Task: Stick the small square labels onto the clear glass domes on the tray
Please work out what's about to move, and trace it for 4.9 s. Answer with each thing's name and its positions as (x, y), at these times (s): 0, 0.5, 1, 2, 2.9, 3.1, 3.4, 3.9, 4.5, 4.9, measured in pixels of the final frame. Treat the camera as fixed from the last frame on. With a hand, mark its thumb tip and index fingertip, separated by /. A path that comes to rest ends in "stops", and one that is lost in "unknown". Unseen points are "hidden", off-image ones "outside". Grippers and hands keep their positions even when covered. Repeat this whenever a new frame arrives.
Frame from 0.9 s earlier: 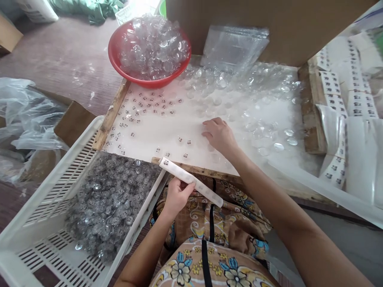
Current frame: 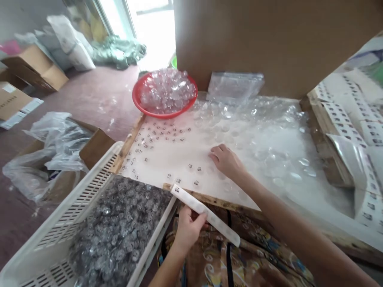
clear glass dome: hidden hidden hidden hidden hidden hidden hidden hidden (205, 177) (199, 168)
right hand: (211, 153)/(210, 154) (209, 155)/(208, 154) (210, 172)/(205, 171) (219, 170)/(214, 168) (207, 175)/(201, 170) (206, 174)/(204, 170) (184, 191)/(184, 188) (201, 172)/(204, 175) (205, 172)/(207, 173) (197, 169)/(195, 166)

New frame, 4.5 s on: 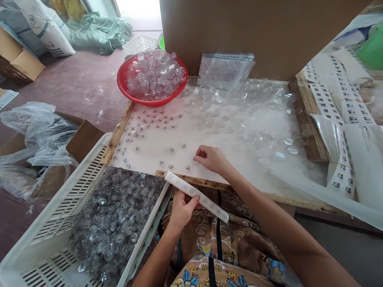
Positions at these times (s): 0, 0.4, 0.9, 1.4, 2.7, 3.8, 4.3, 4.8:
white label backing strip: (196, 196) (198, 196) (160, 232) (147, 187) (153, 186) (153, 182) (151, 183) (154, 185)
clear glass dome: (196, 163) (190, 155) (187, 156) (183, 156) stops
left hand: (202, 196)/(197, 196) (202, 197)/(197, 195) (153, 190)/(167, 196) (169, 203)/(178, 199) (165, 181)/(165, 177) (167, 178)/(167, 174) (166, 178)/(166, 175) (169, 180)/(168, 176)
right hand: (196, 158)/(198, 159) (188, 156)/(187, 153) (180, 165)/(173, 161) (181, 178)/(184, 180) (209, 138)/(211, 140) (185, 160)/(184, 158) (199, 158)/(201, 161) (215, 162)/(216, 164)

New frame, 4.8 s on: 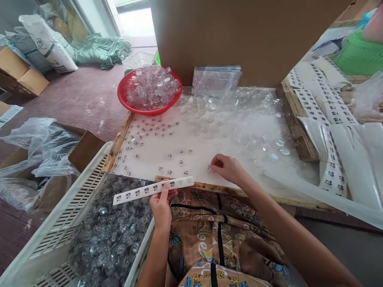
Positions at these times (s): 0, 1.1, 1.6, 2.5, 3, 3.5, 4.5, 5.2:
white label backing strip: (154, 190) (158, 191) (161, 189) (164, 189) (167, 189) (172, 188) stops
clear glass dome: hidden hidden (218, 177) (187, 172) (193, 168) stops
small square printed label: hidden hidden hidden hidden (180, 188) (231, 175) (222, 161) (222, 164)
left hand: (168, 184)/(167, 181) (177, 186)/(179, 182) (174, 186)/(174, 182) (177, 186)/(174, 179) (175, 186)/(179, 181) (176, 186)/(181, 183) stops
right hand: (212, 166)/(213, 168) (184, 184)/(183, 188) (219, 171)/(220, 173) (186, 169)/(183, 166) (185, 187)/(184, 190) (231, 171)/(235, 174) (223, 159)/(226, 161) (223, 161)/(225, 163)

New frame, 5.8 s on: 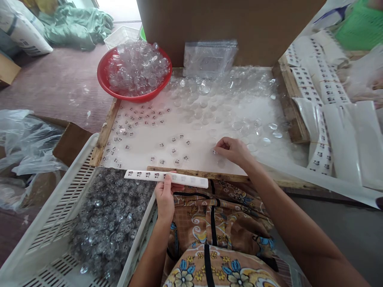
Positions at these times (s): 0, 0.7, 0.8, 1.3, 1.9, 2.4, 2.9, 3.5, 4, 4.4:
clear glass dome: hidden hidden hidden hidden (214, 153) (214, 153) (214, 153) (191, 152) stops
right hand: (216, 149)/(218, 150) (216, 149)/(218, 151) (217, 150)/(218, 151) (217, 149)/(218, 151) (217, 150)/(218, 151) (217, 150)/(218, 151) (216, 151)/(217, 152) (212, 155)/(213, 150) (209, 156)/(212, 152) (222, 157)/(208, 151)

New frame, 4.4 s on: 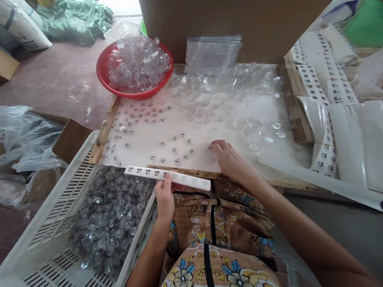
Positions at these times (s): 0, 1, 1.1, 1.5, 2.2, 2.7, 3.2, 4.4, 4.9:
white label backing strip: (168, 176) (178, 180) (182, 181) (182, 179) (183, 181) (184, 181) (183, 181) (188, 181) (188, 181)
small square printed label: hidden (182, 180) (186, 181) (185, 179) (207, 162) (211, 146) (208, 156) (197, 175) (197, 174)
left hand: (169, 174)/(175, 173) (174, 176)/(179, 174) (178, 177)/(183, 176) (177, 176)/(182, 174) (177, 177)/(182, 175) (178, 175)/(183, 174) (176, 176)/(182, 174) (180, 175)/(186, 174) (181, 175)/(187, 175)
right hand: (223, 156)/(209, 150) (186, 180)/(183, 180) (188, 178)/(188, 181) (191, 175)/(190, 178) (206, 160)/(208, 162) (210, 146)/(215, 147) (208, 155)/(211, 156) (199, 174)/(201, 176) (198, 174)/(200, 175)

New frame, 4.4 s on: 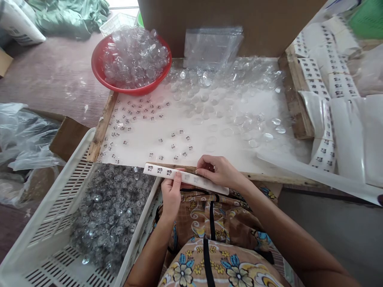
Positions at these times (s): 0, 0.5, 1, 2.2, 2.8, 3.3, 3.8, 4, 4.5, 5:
clear glass dome: hidden hidden hidden (211, 140) (211, 140) (212, 139) (204, 137) (200, 137) stops
small square printed label: (196, 171) (196, 171) (198, 169) (217, 145) (213, 139) (211, 138) hidden hidden hidden hidden
small square printed label: hidden hidden hidden hidden hidden hidden (174, 171) (178, 172) (192, 154) (210, 148)
left hand: (179, 172)/(185, 171) (180, 172)/(186, 172) (177, 172)/(184, 171) (176, 172)/(181, 171) (176, 172)/(180, 170) (176, 172)/(181, 170) (185, 174)/(190, 176) (196, 180)/(193, 185) (192, 179)/(190, 177) (193, 178)/(191, 174)
right hand: (198, 171)/(200, 172) (197, 171)/(199, 172) (198, 167)/(201, 169) (217, 143)/(221, 144) (215, 137)/(217, 139) (215, 137)/(213, 137) (187, 152)/(185, 150) (181, 173)/(181, 173) (193, 155)/(194, 157) (211, 146)/(213, 148)

